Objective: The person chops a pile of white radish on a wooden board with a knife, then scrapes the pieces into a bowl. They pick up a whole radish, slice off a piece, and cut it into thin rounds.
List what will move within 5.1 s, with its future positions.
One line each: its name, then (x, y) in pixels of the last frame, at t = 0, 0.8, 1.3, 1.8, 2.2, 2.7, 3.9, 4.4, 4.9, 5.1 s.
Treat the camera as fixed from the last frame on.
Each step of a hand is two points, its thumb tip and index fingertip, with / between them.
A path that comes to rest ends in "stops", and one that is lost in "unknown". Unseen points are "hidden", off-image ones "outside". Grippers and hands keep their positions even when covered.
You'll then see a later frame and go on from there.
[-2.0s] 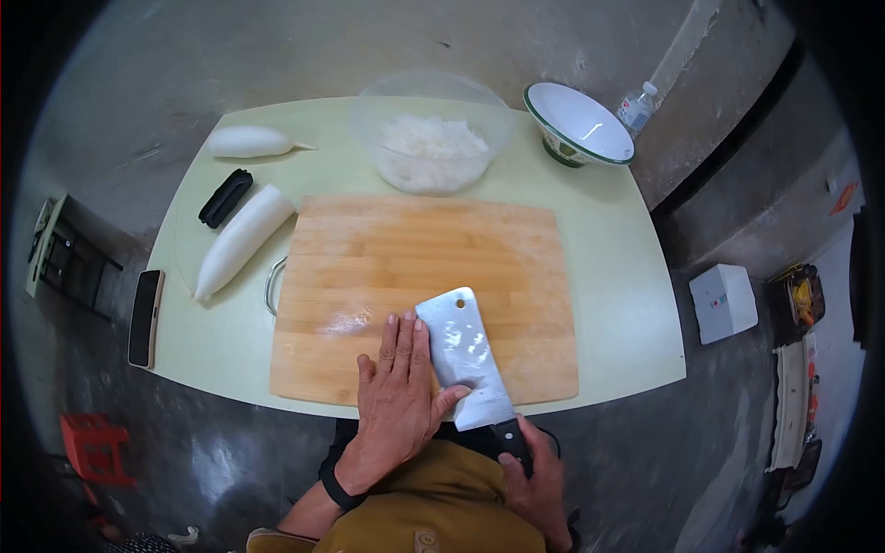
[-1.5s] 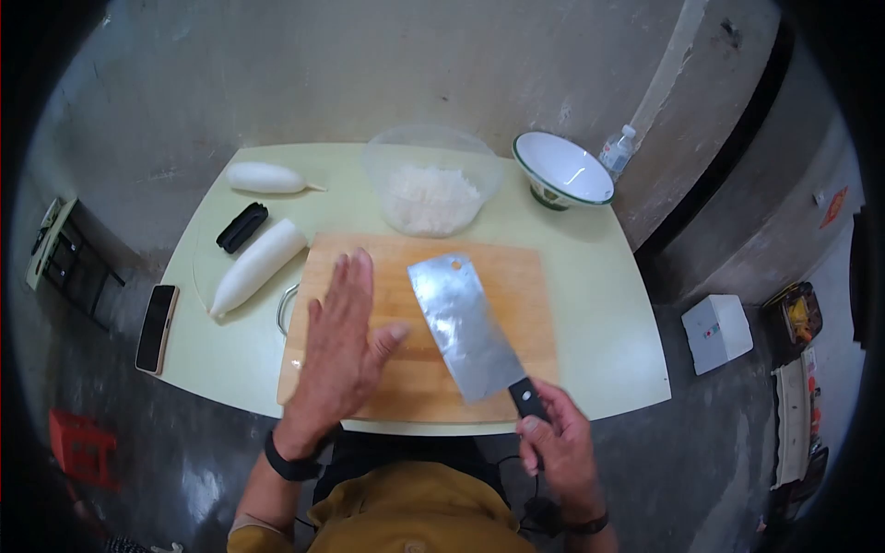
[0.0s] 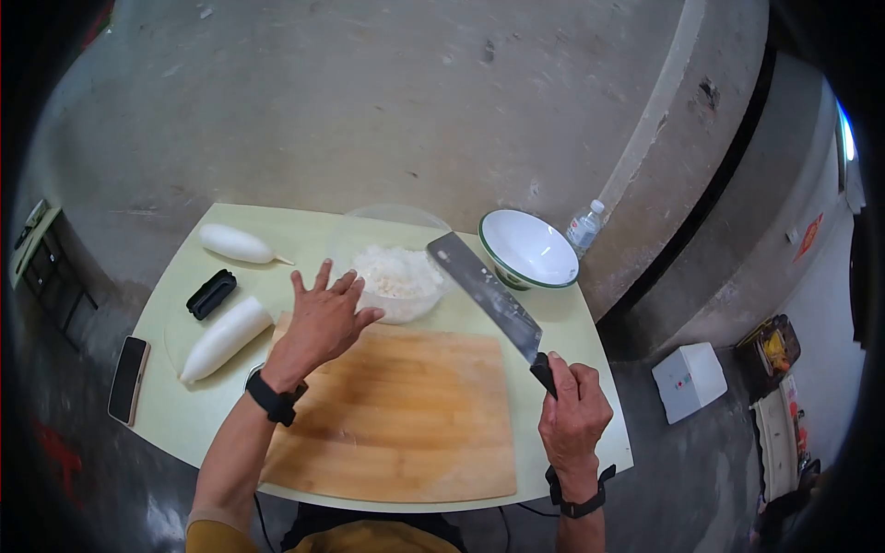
steel cleaver with black handle: (491, 299) (469, 312) (518, 295) (545, 298) (463, 379) (432, 404) (405, 402) (361, 412) (344, 421) (342, 421)
large white radish with a cut end: (227, 339) (227, 339) (227, 339) (227, 339) (227, 339) (222, 333) (355, 439) (336, 443) stops
left hand: (379, 316)/(358, 283) (489, 374)/(491, 312) (414, 261)/(378, 222) (397, 307)/(380, 270) (263, 342)/(250, 294) (238, 346)/(225, 298) (388, 455)/(372, 416) (370, 451)/(350, 419) (350, 451)/(345, 424) (350, 449)/(345, 425)
right hand: (559, 388)/(557, 353) (516, 370)/(503, 339) (581, 387)/(574, 350) (583, 401)/(591, 368) (511, 461)/(518, 436) (486, 470)/(486, 448) (433, 463)/(437, 446) (408, 473)/(403, 447) stops

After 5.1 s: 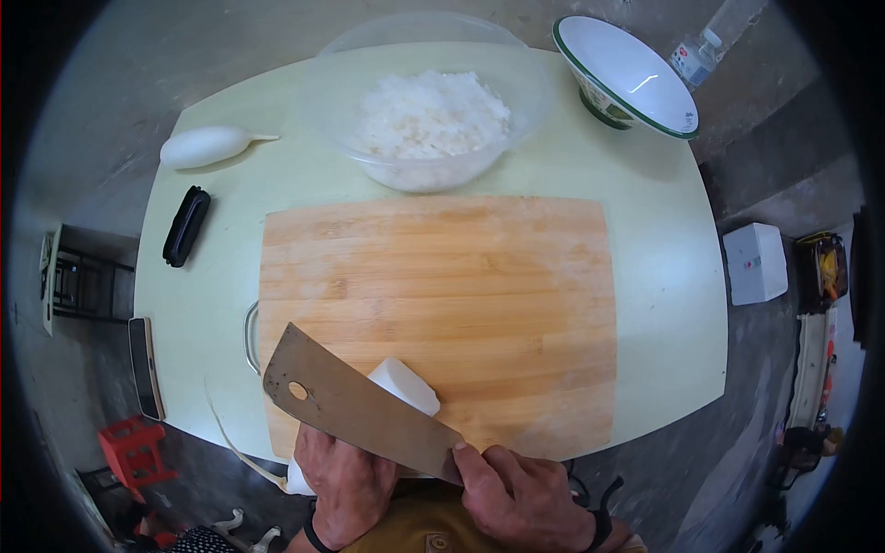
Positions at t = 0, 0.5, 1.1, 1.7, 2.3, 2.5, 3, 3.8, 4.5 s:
steel cleaver with black handle: (368, 411) (399, 427) (371, 408) (390, 385) (367, 419) (388, 426) (383, 412) (379, 387) (406, 407)
left hand: (390, 430)/(375, 404) (389, 426)/(374, 402) (397, 425)/(367, 405) (407, 426)/(371, 406) (400, 431)/(379, 406) (396, 427)/(378, 400) (410, 421)/(377, 392) stops
right hand: (472, 478)/(462, 445) (494, 486)/(486, 463) (475, 470)/(476, 458) (477, 466)/(481, 451) (475, 485)/(473, 461) (488, 491)/(488, 476) (480, 482)/(484, 474) (473, 466)/(477, 460) (491, 480)/(495, 471)

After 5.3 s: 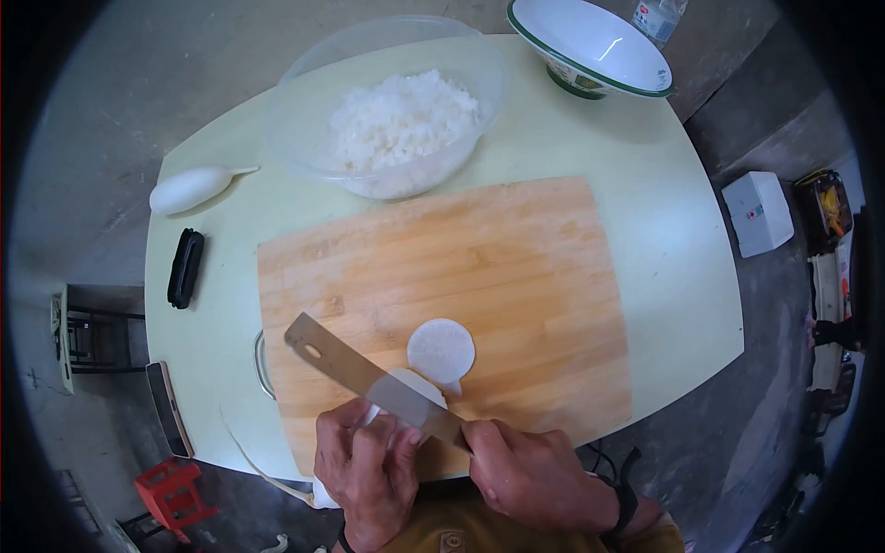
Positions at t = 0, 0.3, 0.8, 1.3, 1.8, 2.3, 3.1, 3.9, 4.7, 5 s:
steel cleaver with black handle: (379, 386) (358, 424) (389, 429) (387, 418) (417, 426) (378, 370) (371, 373) (369, 428) (358, 393) (413, 425)
left hand: (421, 429)/(386, 421) (420, 437)/(377, 411) (393, 435)/(383, 407) (404, 430)/(381, 408) (404, 433)/(388, 419) (419, 429)/(393, 418) (414, 431)/(388, 417) (413, 437)/(385, 406) (401, 435)/(392, 421) (405, 435)/(387, 426)
right hand: (473, 460)/(476, 443) (472, 480)/(477, 471) (496, 485)/(500, 481) (493, 476)/(497, 471) (504, 483)/(511, 477) (464, 454)/(471, 440) (465, 454)/(472, 435) (480, 486)/(482, 479) (465, 468)/(470, 461) (497, 484)/(502, 479)

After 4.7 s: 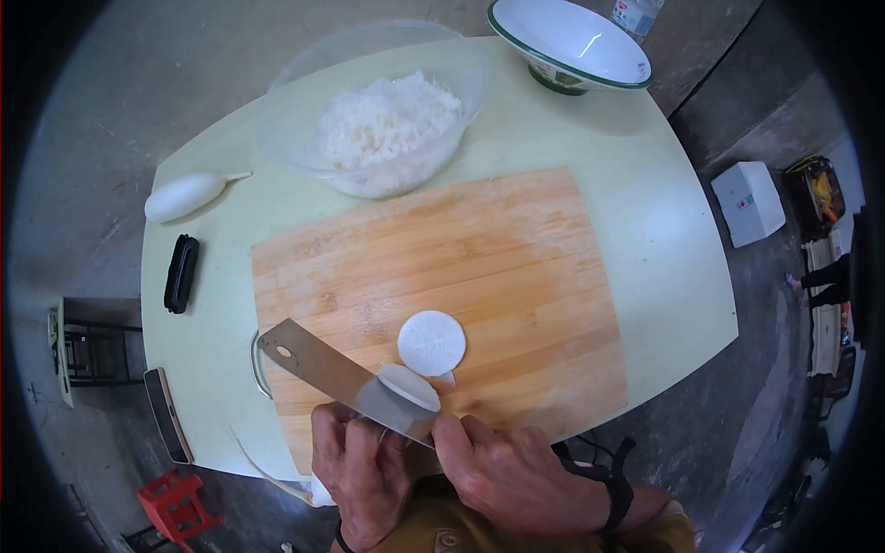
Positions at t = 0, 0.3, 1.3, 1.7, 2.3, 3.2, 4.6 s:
steel cleaver with black handle: (351, 384) (406, 415) (354, 337) (365, 358) (345, 414) (366, 410) (373, 429)
right hand: (460, 457)/(464, 449) (493, 472)/(497, 467) (435, 422)/(449, 402) (455, 441)/(458, 424) (458, 472)/(457, 455) (471, 467)/(476, 458) (485, 483)/(492, 479)

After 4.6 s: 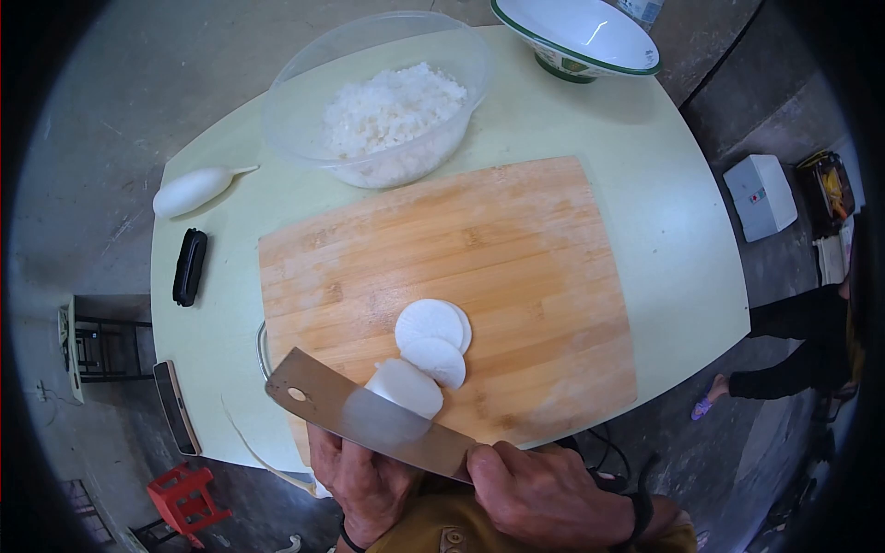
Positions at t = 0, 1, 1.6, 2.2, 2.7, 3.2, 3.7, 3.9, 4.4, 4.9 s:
steel cleaver with black handle: (373, 420) (381, 394) (382, 386) (371, 349) (395, 333) (533, 307) (564, 313) (569, 320) (533, 295) (466, 321)
large white radish with a cut end: (375, 427) (371, 426) (370, 424) (375, 437) (289, 423) (219, 362) (235, 354) (231, 371) stops
left hand: (402, 420)/(375, 394) (393, 415)/(381, 417) (395, 407)/(379, 418) (417, 439)/(387, 418) (312, 442)/(251, 397) (233, 357)/(195, 320) (241, 362)/(191, 317) (258, 375)/(206, 325) (344, 395)/(306, 335) (420, 374)/(397, 313)
right hand: (487, 478)/(493, 473) (479, 462)/(487, 450) (483, 455)/(490, 442) (447, 416)/(462, 398) (474, 431)/(485, 411) (557, 397)/(554, 373) (599, 409)/(621, 335) (606, 410)/(626, 346) (579, 373)/(594, 312) (538, 395)/(529, 335)

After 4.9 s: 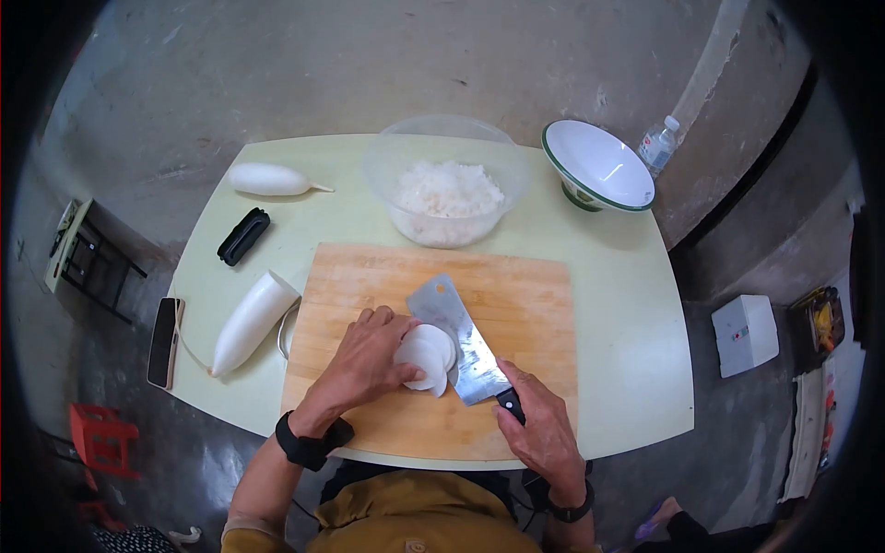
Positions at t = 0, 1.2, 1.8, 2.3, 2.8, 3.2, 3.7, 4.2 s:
steel cleaver with black handle: (463, 343) (471, 343) (455, 346) (419, 355) (423, 344) (449, 344) (463, 346) (460, 350)
stack of thin white radish rounds: (426, 357) (412, 385) (416, 379) (407, 383) (404, 382) stops
left hand: (415, 377)/(414, 328) (409, 429)/(391, 381) (405, 414)/(396, 364) (408, 416)/(398, 365) (407, 413)/(399, 367) (412, 419)/(397, 367) (409, 408)/(383, 364) (467, 460)/(470, 396)
right hand: (499, 412)/(503, 363) (508, 419)/(519, 373) (487, 434)/(495, 390) (468, 436)/(469, 392) (468, 437)/(468, 395) (481, 442)/(497, 389) (517, 431)/(532, 393) (588, 418)/(504, 443)

